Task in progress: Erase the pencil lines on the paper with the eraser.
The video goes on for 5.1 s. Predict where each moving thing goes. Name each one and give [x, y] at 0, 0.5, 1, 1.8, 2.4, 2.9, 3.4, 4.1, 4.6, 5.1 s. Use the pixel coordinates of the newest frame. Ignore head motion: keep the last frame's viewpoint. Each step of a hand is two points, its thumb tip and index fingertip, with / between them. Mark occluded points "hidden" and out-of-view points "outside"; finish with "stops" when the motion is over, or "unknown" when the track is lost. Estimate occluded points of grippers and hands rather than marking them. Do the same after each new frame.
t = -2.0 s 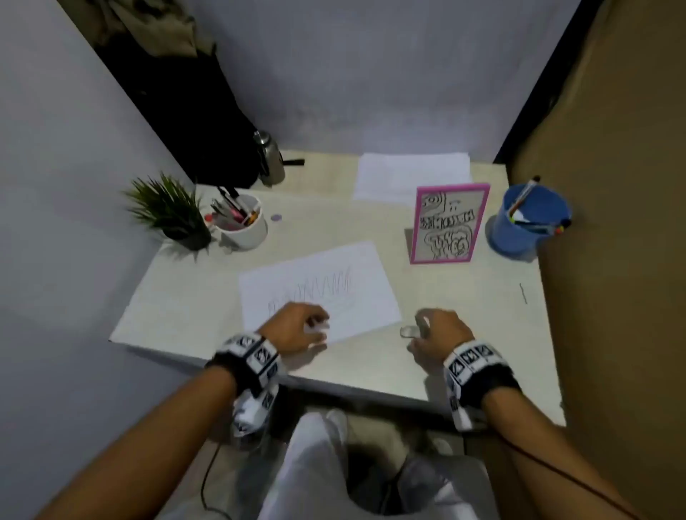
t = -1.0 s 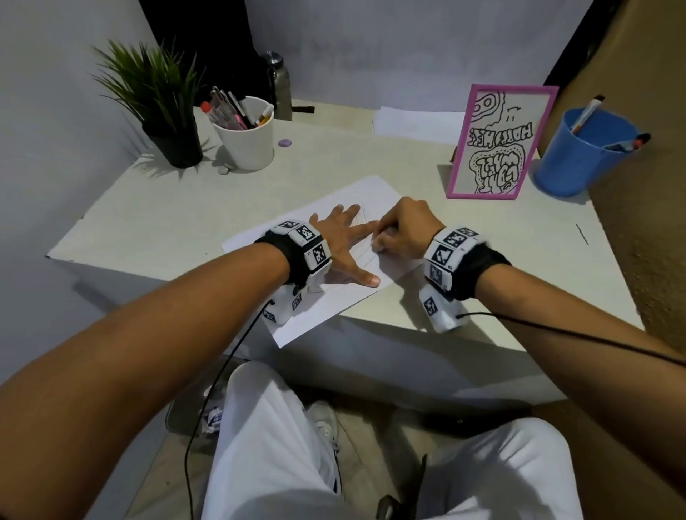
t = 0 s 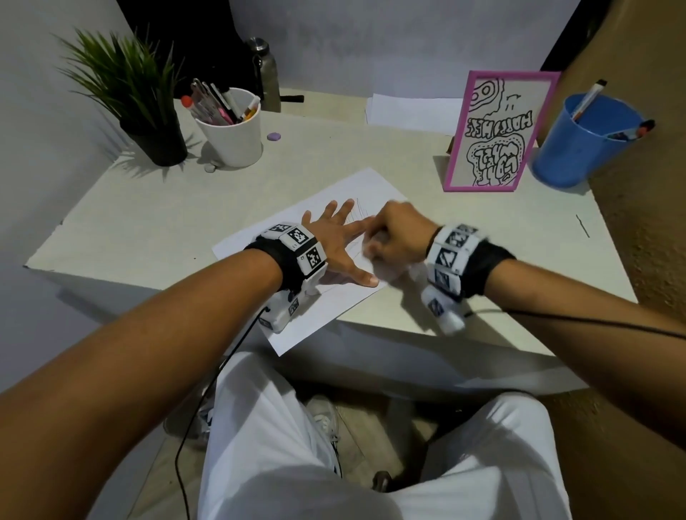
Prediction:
white paper with pencil scribbles: [327, 251] [329, 250] [330, 250] [330, 250] [331, 250] [337, 247] [341, 242] [341, 241] [340, 230] [339, 230]
small white eraser: [371, 248] [371, 248] hidden hidden [368, 252] [378, 238] [377, 242] [375, 248] [359, 263] [368, 247]
left hand: [376, 283]/[374, 216] [380, 283]/[374, 213] [377, 285]/[375, 213] [381, 284]/[367, 207] [380, 284]/[366, 207] [366, 290]/[373, 214] [365, 293]/[367, 218] [370, 294]/[366, 213] [355, 294]/[358, 218] [358, 296]/[358, 216]
right hand: [373, 246]/[371, 246] [372, 248]/[374, 248] [368, 253]/[371, 258] [366, 237]/[373, 241] [368, 255]/[369, 260] [368, 251]/[371, 244] [370, 248]/[373, 251] [365, 258]/[369, 254] [360, 268]/[360, 271] [362, 255]/[363, 254]

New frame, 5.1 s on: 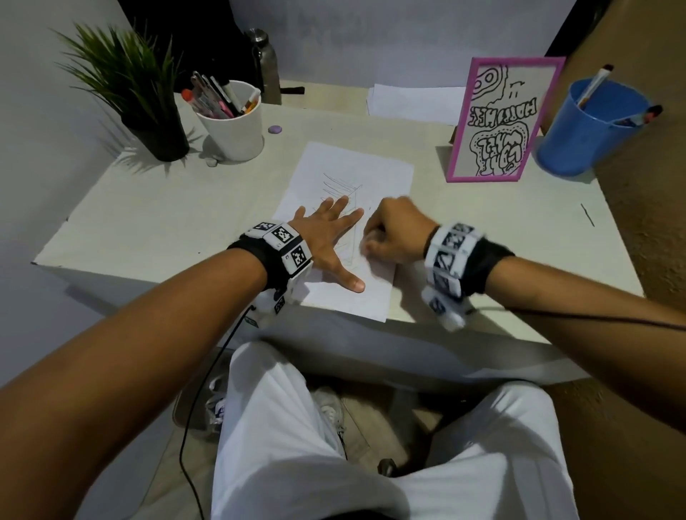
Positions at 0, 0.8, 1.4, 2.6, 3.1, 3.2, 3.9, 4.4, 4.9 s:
white paper with pencil scribbles: [342, 222] [340, 221] [341, 222] [341, 221] [340, 221] [340, 219] [311, 230] [302, 232] [301, 233]
small white eraser: [371, 239] [365, 222] [361, 261] [350, 233] [358, 265] [353, 233] [361, 226] [366, 221] [356, 244]
left hand: [362, 288]/[361, 208] [357, 290]/[354, 205] [357, 290]/[355, 206] [358, 292]/[355, 203] [358, 291]/[352, 202] [360, 292]/[355, 200] [329, 274]/[317, 220] [354, 282]/[359, 216] [353, 289]/[359, 217]
right hand: [365, 247]/[366, 246] [357, 237]/[362, 232] [361, 268]/[361, 269] [352, 242]/[353, 241] [355, 276]/[354, 274] [349, 244]/[350, 236] [376, 217]/[371, 221] [363, 229]/[367, 229] [357, 254]/[364, 252]

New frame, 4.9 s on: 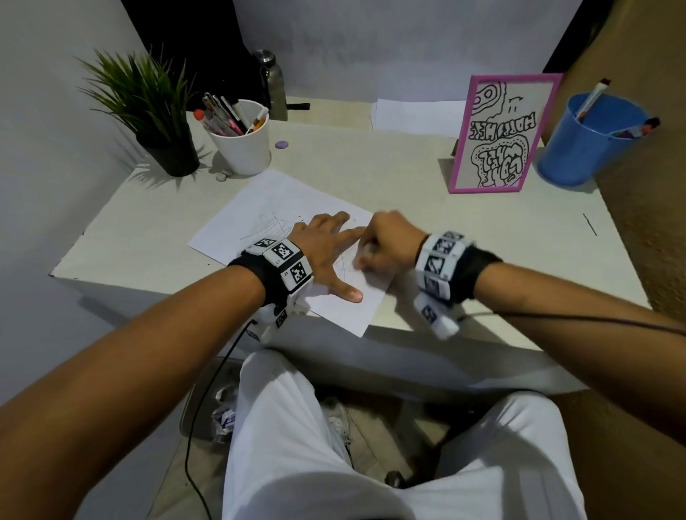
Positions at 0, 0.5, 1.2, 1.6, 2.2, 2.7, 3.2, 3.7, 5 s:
small white eraser: [361, 255] hidden hidden [370, 228] [377, 228] [367, 251] [364, 242] [361, 222] [362, 232]
left hand: [358, 299]/[363, 228] [357, 301]/[363, 227] [358, 302]/[365, 228] [361, 302]/[358, 223] [361, 301]/[358, 222] [361, 301]/[358, 221] [345, 305]/[349, 225] stops
right hand: [361, 265]/[369, 263] [358, 263]/[363, 267] [354, 269]/[358, 267] [364, 235]/[371, 234] [371, 235]/[379, 232] [364, 259]/[371, 257] [355, 252]/[362, 247] [352, 232]/[359, 228] [352, 241]/[360, 236]

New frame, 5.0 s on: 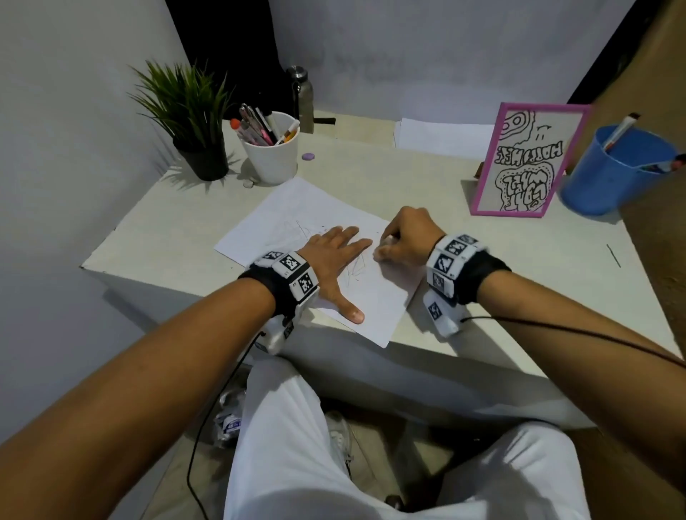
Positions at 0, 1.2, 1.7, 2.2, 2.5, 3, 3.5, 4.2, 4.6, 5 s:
white paper with pencil scribbles: [332, 254] [346, 265] stops
small white eraser: [384, 247] [382, 271] [385, 253] [388, 236] [390, 237] [376, 269] [380, 287] [378, 248] [374, 254] [353, 275]
left hand: [361, 319]/[368, 239] [369, 319]/[388, 243] [371, 319]/[385, 241] [372, 318]/[376, 234] [373, 318]/[377, 233] [373, 319]/[377, 235] [375, 319]/[376, 234] [362, 309]/[370, 235] stops
right hand: [373, 255]/[381, 251] [377, 278]/[383, 274] [368, 285]/[373, 287] [381, 244]/[388, 241] [383, 246]/[390, 245] [372, 278]/[377, 277] [379, 291]/[379, 295] [370, 257]/[378, 254] [370, 261]/[375, 263] [355, 282]/[356, 283]

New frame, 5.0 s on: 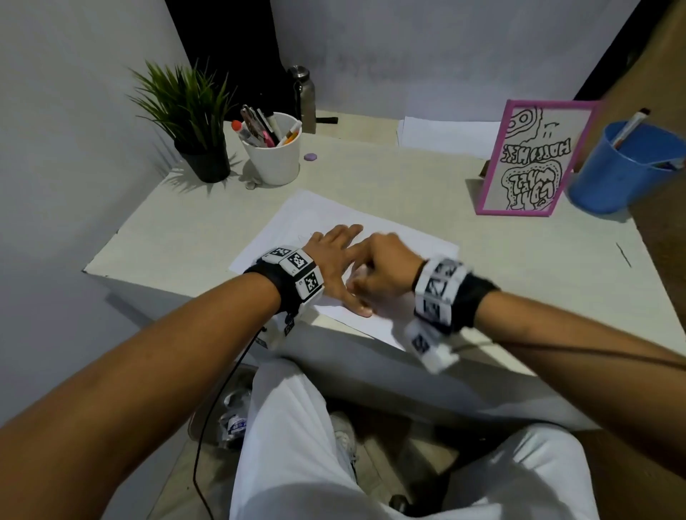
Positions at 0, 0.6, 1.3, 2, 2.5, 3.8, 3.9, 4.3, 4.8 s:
white paper with pencil scribbles: [349, 267] [349, 267] [352, 266] [352, 267] [359, 266] stops
small white eraser: [357, 278] [357, 271] [382, 253] [385, 257] hidden [376, 265] [391, 242] [356, 269] [380, 239]
right hand: [359, 285]/[360, 286] [357, 282]/[360, 281] [375, 263]/[382, 263] [377, 268]/[383, 266] [364, 275]/[369, 277] [373, 274]/[378, 274] [384, 249]/[390, 247] [357, 277]/[364, 279] [372, 245]/[380, 242]

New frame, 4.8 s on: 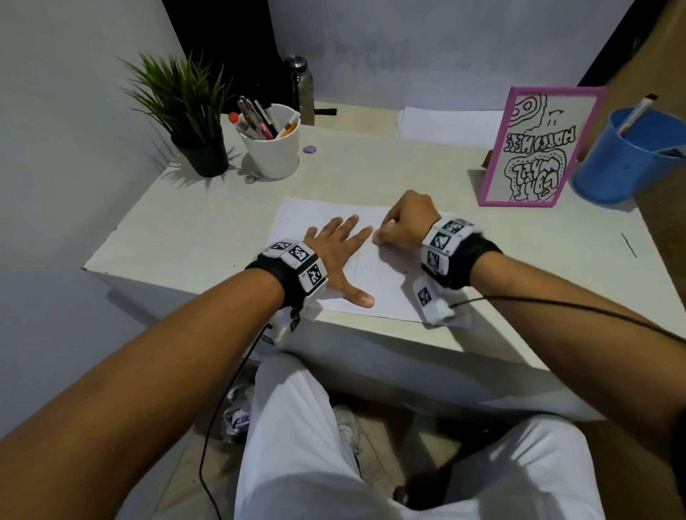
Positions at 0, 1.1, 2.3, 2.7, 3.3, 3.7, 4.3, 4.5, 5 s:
small white eraser: [382, 232] [381, 233] [363, 230] hidden hidden hidden [355, 218] [342, 251] [352, 228]
left hand: [368, 305]/[369, 227] [362, 301]/[364, 224] [352, 295]/[353, 220] [349, 298]/[354, 221] [351, 297]/[354, 220] [351, 297]/[357, 221] [345, 289]/[348, 215] stops
right hand: [373, 238]/[382, 235] [374, 243]/[380, 241] [363, 230]/[377, 229] [347, 261]/[351, 257] [357, 234]/[364, 231] [341, 265]/[348, 263] [349, 227]/[352, 223] [342, 262]/[345, 259] [347, 237]/[355, 233]

